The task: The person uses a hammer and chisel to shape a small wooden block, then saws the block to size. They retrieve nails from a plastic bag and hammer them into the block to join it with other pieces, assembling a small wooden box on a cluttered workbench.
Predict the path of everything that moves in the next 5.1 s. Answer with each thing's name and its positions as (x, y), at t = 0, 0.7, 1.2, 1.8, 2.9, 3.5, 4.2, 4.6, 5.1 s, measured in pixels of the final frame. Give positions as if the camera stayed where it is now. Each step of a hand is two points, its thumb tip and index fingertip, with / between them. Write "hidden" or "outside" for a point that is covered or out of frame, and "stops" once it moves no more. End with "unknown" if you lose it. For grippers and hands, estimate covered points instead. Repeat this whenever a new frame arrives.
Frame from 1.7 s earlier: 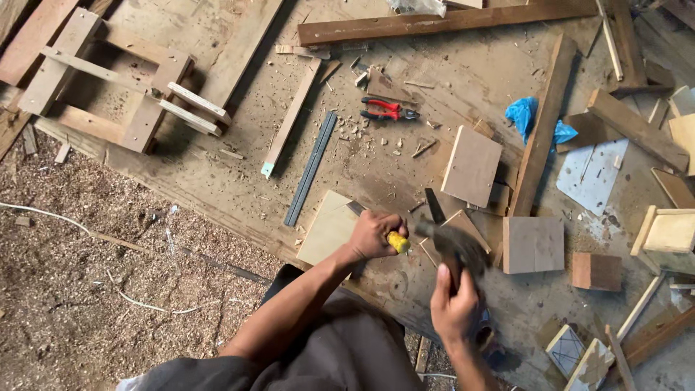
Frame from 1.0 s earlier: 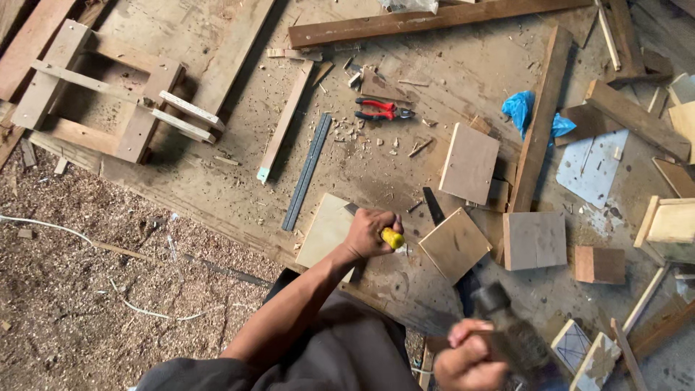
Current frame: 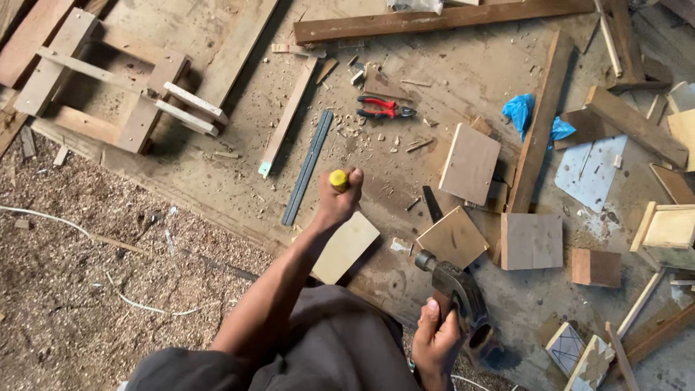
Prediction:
claw hammer: (452, 291) (366, 210) (394, 193) (394, 193) (428, 219) (512, 272) (426, 241) (395, 236) (399, 235)
yellow-handled chisel: (340, 188) (302, 201) (327, 174) (358, 174) (369, 195) (374, 199) (315, 171) (331, 169) (345, 169)
pale square wooden block: (343, 245) (334, 235) (337, 217) stops
left hand: (362, 171)/(355, 195) (319, 173)/(314, 194) (347, 151)/(336, 173) (380, 163)/(363, 178) (387, 202)/(387, 197) (389, 207)/(390, 199) (331, 157)/(328, 175) (350, 154)/(338, 173) (364, 156)/(353, 170)
right hand: (432, 301)/(429, 307) (341, 232)/(379, 215) (376, 203)/(394, 209) (388, 202)/(395, 207) (431, 244)/(436, 235) (480, 278)/(478, 271) (414, 255)/(415, 260) (389, 250)/(392, 250) (391, 249)/(395, 246)

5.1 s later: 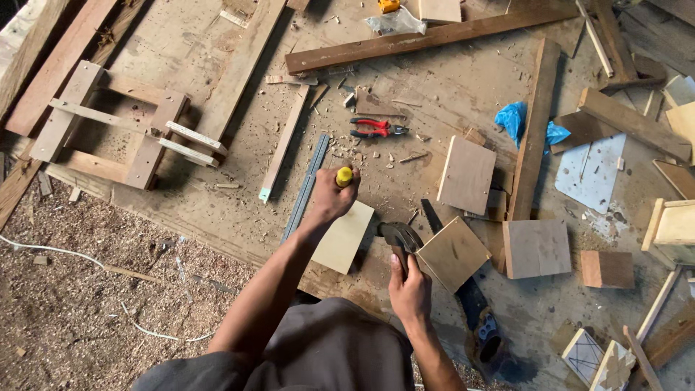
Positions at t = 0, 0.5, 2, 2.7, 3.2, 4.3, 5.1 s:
claw hammer: (400, 243) (400, 242) (437, 234) (406, 256) (404, 264) (390, 240) (393, 229)
yellow-handled chisel: (341, 182) (342, 177) (349, 191) (361, 221) (355, 225) (324, 199) (337, 208)
left hand: (358, 169)/(349, 183) (356, 165)/(348, 183) (364, 185)/(356, 193) (378, 237)/(381, 226) (373, 243)/(369, 230) (343, 190)/(332, 201) (353, 205)/(342, 209)
right hand: (393, 256)/(398, 255) (393, 256)/(396, 258) (425, 259)/(425, 252) (404, 276)/(411, 265) (397, 281)/(402, 268) (386, 256)/(388, 251) (385, 249)/(388, 241)

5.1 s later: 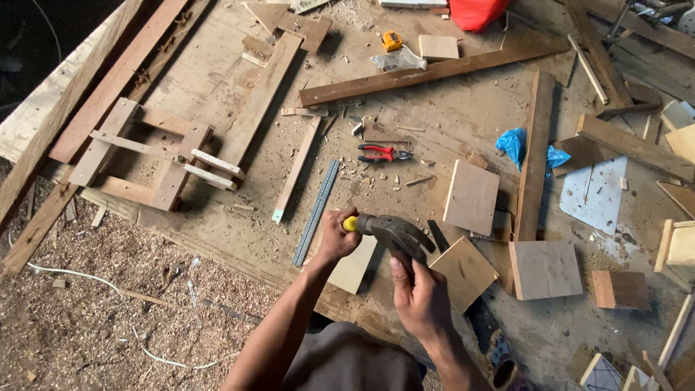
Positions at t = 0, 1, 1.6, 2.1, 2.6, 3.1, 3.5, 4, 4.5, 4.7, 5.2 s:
claw hammer: (400, 241) (381, 217) (459, 268) (411, 258) (443, 261) (418, 255) (418, 258) (415, 258) (414, 257) (413, 255) (411, 248)
yellow-handled chisel: (346, 226) (344, 213) (357, 225) (360, 238) (330, 251) (315, 209) (331, 205) (339, 193) (338, 190) (335, 196) (335, 210)
left hand: (361, 222)/(352, 226) (357, 216)/(362, 213) (367, 223)/(365, 225) (373, 244)/(367, 235) (344, 237)/(335, 247) (334, 199)/(326, 210) (348, 195)/(337, 209) (353, 189)/(343, 201) (350, 188)/(343, 199) (349, 191)/(338, 202) (349, 202)/(340, 214)
right hand: (393, 260)/(395, 253) (386, 240)/(391, 239) (419, 265)/(418, 282) (402, 274)/(406, 275) (437, 279)/(438, 276) (413, 272)/(418, 279) (415, 274)/(414, 285) (412, 273)/(415, 280) (409, 274)/(410, 272) (409, 272)/(411, 272) (407, 263)/(413, 269)

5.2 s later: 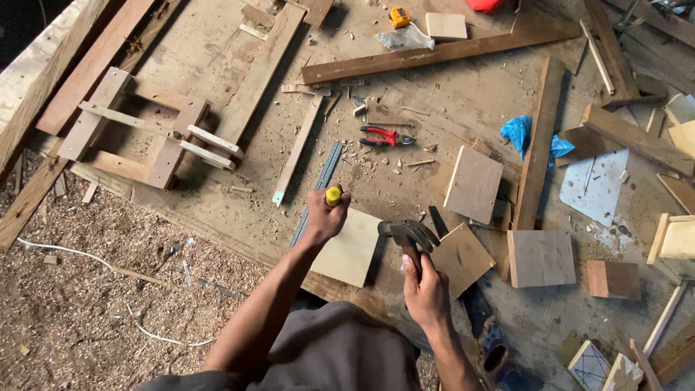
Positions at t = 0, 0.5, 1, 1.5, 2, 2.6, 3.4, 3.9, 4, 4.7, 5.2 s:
claw hammer: (408, 240) (408, 243) (405, 240) (386, 231) (414, 228) (459, 269) (434, 271) (430, 277) (432, 275) (429, 272) (457, 278)
yellow-handled chisel: (331, 201) (331, 198) (336, 205) (344, 222) (349, 222) (356, 245) (372, 274) (368, 270) (368, 269) (372, 266) (371, 256)
left hand: (346, 192)/(336, 205) (344, 191)/(335, 204) (350, 197)/(342, 211) (362, 223)/(355, 221) (363, 236)/(362, 227) (384, 266)/(375, 261) (393, 306)/(392, 292) (393, 298)/(389, 285) (394, 298)/(388, 285) (397, 294)/(391, 284) (399, 272)/(390, 266)
right hand: (404, 256)/(409, 262) (404, 259)/(408, 264) (402, 257)/(407, 266) (389, 252)/(389, 236) (417, 265)/(422, 265) (450, 291)/(457, 294) (432, 282)/(438, 287) (429, 291)/(434, 294) (430, 291)/(434, 292) (428, 287)/(434, 290) (451, 296)/(452, 291)

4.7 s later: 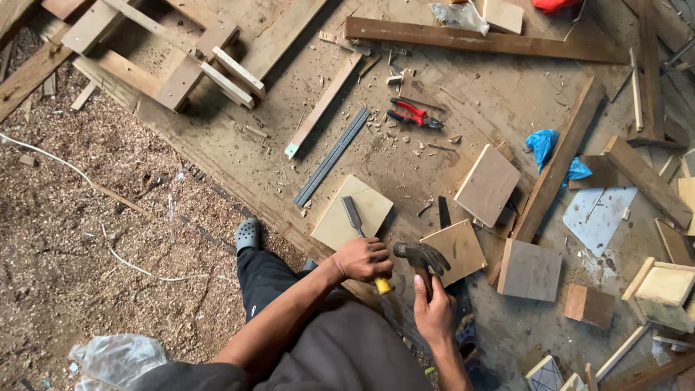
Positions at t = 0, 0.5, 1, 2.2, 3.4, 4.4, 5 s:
claw hammer: (421, 264) (451, 277) (437, 287) (476, 294) (450, 287) (441, 293) (452, 317)
yellow-handled chisel: (366, 245) (370, 236) (371, 231) (376, 256) (373, 246) (374, 244) (376, 237)
left hand: (385, 277)/(381, 267) (394, 257)/(386, 250) (395, 244)/(389, 242) (389, 288)/(391, 274) (395, 276)/(391, 263) (394, 275)/(392, 260) (400, 260)/(396, 251)
right hand: (418, 279)/(421, 282) (442, 293)/(443, 288) (431, 312)/(436, 303) (463, 306)/(461, 315) (438, 301)/(441, 297) (433, 308)/(433, 303) (439, 317)/(445, 308)

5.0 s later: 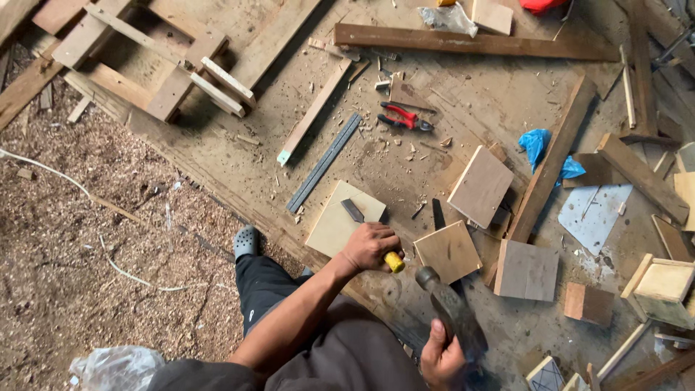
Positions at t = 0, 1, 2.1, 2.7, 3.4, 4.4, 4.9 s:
claw hammer: (451, 313) (420, 255) (424, 270) (425, 273) (449, 234) (498, 171) (462, 208)
yellow-handled chisel: (372, 236) (360, 201) (359, 164) (371, 167) (381, 181) (375, 181) (383, 219)
left hand: (397, 258)/(393, 249) (384, 213)/(377, 212) (379, 162)/(368, 173) (389, 168)/(377, 176) (404, 180)/(392, 191) (393, 181)/(385, 187) (387, 230)/(399, 224)
right hand: (437, 313)/(443, 304) (414, 281)/(418, 280) (419, 285)/(420, 289) (420, 287)/(419, 292) (449, 253)/(451, 237) (491, 196)/(496, 192) (456, 227)/(456, 222)

